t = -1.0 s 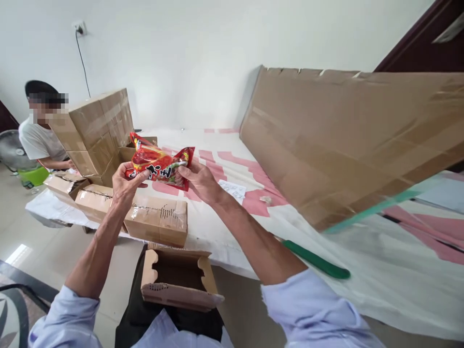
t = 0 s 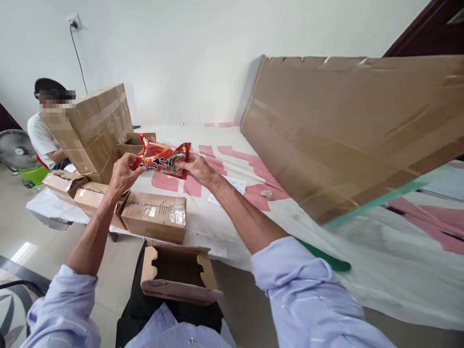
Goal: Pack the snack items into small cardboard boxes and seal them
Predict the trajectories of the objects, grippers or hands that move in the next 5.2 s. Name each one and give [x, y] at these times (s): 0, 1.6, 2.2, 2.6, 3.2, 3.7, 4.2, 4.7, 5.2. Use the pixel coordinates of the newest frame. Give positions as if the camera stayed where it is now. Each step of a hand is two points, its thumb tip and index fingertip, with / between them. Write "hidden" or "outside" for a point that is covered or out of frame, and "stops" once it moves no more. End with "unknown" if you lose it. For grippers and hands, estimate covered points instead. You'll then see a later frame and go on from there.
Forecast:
red snack packet: [162, 158] [155, 166] [166, 143] stops
small open cardboard box: [178, 273] [135, 173] [141, 149] stops
small taped cardboard box: [154, 216] [154, 216] [154, 216] [154, 216] [154, 216] [160, 216] [198, 226] [205, 225] [199, 224]
left hand: [143, 169]/[137, 162] [133, 186]/[137, 173] [140, 160]/[139, 153] [145, 150]/[139, 142] [154, 172]/[153, 163] [128, 222]/[144, 197] [168, 255]/[158, 206] [188, 258]/[173, 216] [199, 260]/[179, 220]
right hand: [173, 164]/[175, 159] [157, 169]/[158, 161] [175, 198]/[170, 191] [175, 198]/[170, 193] [175, 196]/[172, 192] [177, 230]/[179, 196] [222, 236]/[212, 216] [233, 225]/[228, 214] [206, 220]/[198, 217]

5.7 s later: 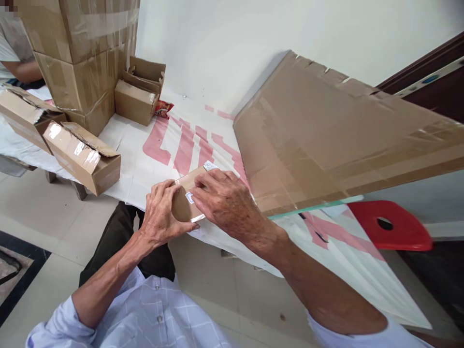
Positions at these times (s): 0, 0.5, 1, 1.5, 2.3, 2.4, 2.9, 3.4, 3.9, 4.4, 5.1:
small taped cardboard box: [190, 196] [187, 197] [184, 198] [175, 197] [169, 193] [170, 193] [177, 194] [177, 196] [179, 197] [173, 200] [173, 202]
green utility knife: [251, 227] [251, 227] [251, 227] [251, 227] [251, 227] [251, 227] [251, 227] [245, 219] [237, 195] [193, 190] [186, 189]
small white sticker: [189, 197] [189, 198] [188, 193] [250, 171] [213, 181] [213, 181] hidden hidden hidden hidden hidden
left hand: [194, 227]/[185, 189] [195, 228]/[186, 190] [193, 227]/[185, 188] [150, 215]/[142, 180] [148, 213]/[137, 170] [149, 213]/[137, 169] [152, 210]/[147, 185] [150, 213]/[145, 187] [151, 215]/[146, 191] [151, 219]/[146, 194] [152, 219]/[152, 199]
right hand: [194, 191]/[192, 196] [192, 192]/[190, 196] [188, 192]/[186, 194] [249, 166]/[249, 172] [216, 183]/[212, 184] [215, 183]/[211, 183] [220, 181]/[214, 182] [245, 224]/[245, 223] [238, 199]/[228, 197] [191, 193]/[179, 192] [183, 191]/[172, 188]

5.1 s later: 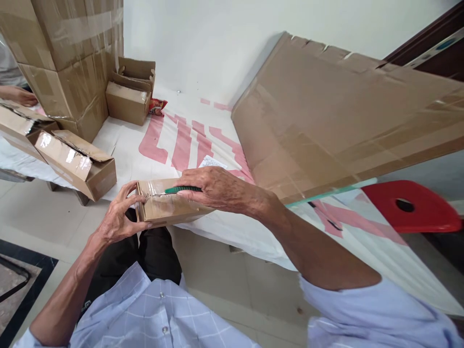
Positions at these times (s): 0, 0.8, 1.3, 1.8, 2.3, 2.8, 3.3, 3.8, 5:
green utility knife: [181, 189] [210, 188] [251, 194] [231, 187] [229, 191] [227, 195] [256, 207] stops
left hand: [150, 223]/[148, 202] [146, 219]/[146, 204] [147, 217]/[146, 201] [144, 216]/[146, 199] [142, 215]/[143, 200] [141, 218]/[144, 193] [149, 220]/[147, 200] [154, 226]/[149, 202] [153, 192]/[153, 194]
right hand: [178, 192]/[167, 190] [206, 189]/[210, 192] [240, 194]/[230, 191] [220, 186]/[216, 190] unknown

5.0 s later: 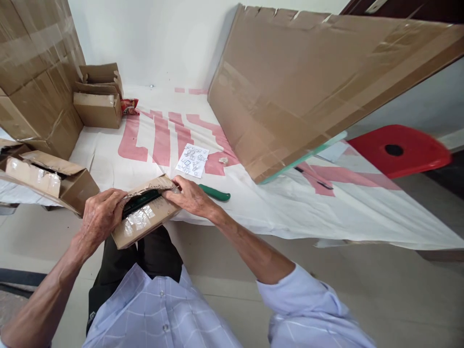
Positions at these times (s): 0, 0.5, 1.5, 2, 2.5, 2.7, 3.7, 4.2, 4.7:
small taped cardboard box: [145, 211] [143, 210] [143, 212] [145, 209] [141, 199] [144, 205] [152, 212] [153, 197] [156, 194]
green utility knife: [214, 193] [214, 193] [196, 180] [208, 188] [212, 190] stops
green can: hidden hidden hidden [140, 204] [140, 204] [140, 204] [135, 213] [146, 196] [140, 199]
left hand: [126, 198]/[129, 199] [121, 186]/[122, 188] [124, 191]/[125, 194] [122, 189]/[121, 196] [122, 170]/[120, 175] [122, 170]/[120, 168] [124, 248]/[101, 178] [127, 224]/[110, 162] [134, 207]/[129, 178]
right hand: [165, 194]/[171, 191] [171, 187]/[171, 191] [167, 190]/[176, 194] [208, 191]/[208, 191] [162, 217]/[163, 216] [164, 230]/[166, 234] [148, 218]/[135, 203] [154, 207]/[143, 186] [148, 204]/[142, 191]

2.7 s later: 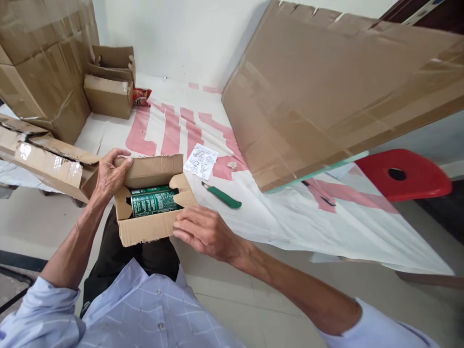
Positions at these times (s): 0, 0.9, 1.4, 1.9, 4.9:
small taped cardboard box: [152, 201] [159, 209] [162, 194] [163, 191] [165, 185]
green can: [154, 201] [141, 207] [155, 192] [149, 194] hidden
left hand: [131, 161]/[130, 159] [130, 244]/[110, 168] [134, 219]/[121, 152] [140, 202]/[137, 171] unknown
right hand: [172, 229]/[173, 233] [153, 214]/[140, 197] [160, 203]/[150, 180] [154, 199]/[148, 186] [172, 163]/[171, 152]

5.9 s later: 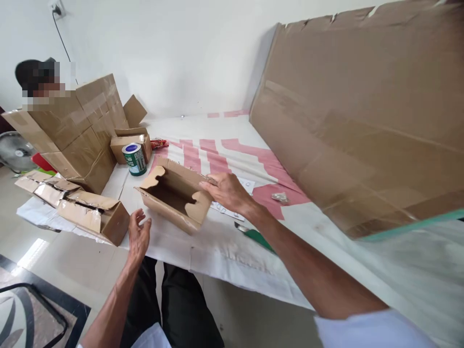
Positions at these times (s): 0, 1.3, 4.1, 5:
small taped cardboard box: [175, 196] [134, 159] stops
small cardboard box with white label: hidden hidden [126, 273] [106, 273]
blue snack bag: hidden hidden [113, 288] [83, 289]
left hand: [149, 220]/[142, 210] [167, 184]/[160, 174] [115, 283]/[113, 282] unknown
right hand: [201, 184]/[215, 189] [168, 224]/[165, 208] [138, 258]/[133, 243] [117, 275]/[113, 258]

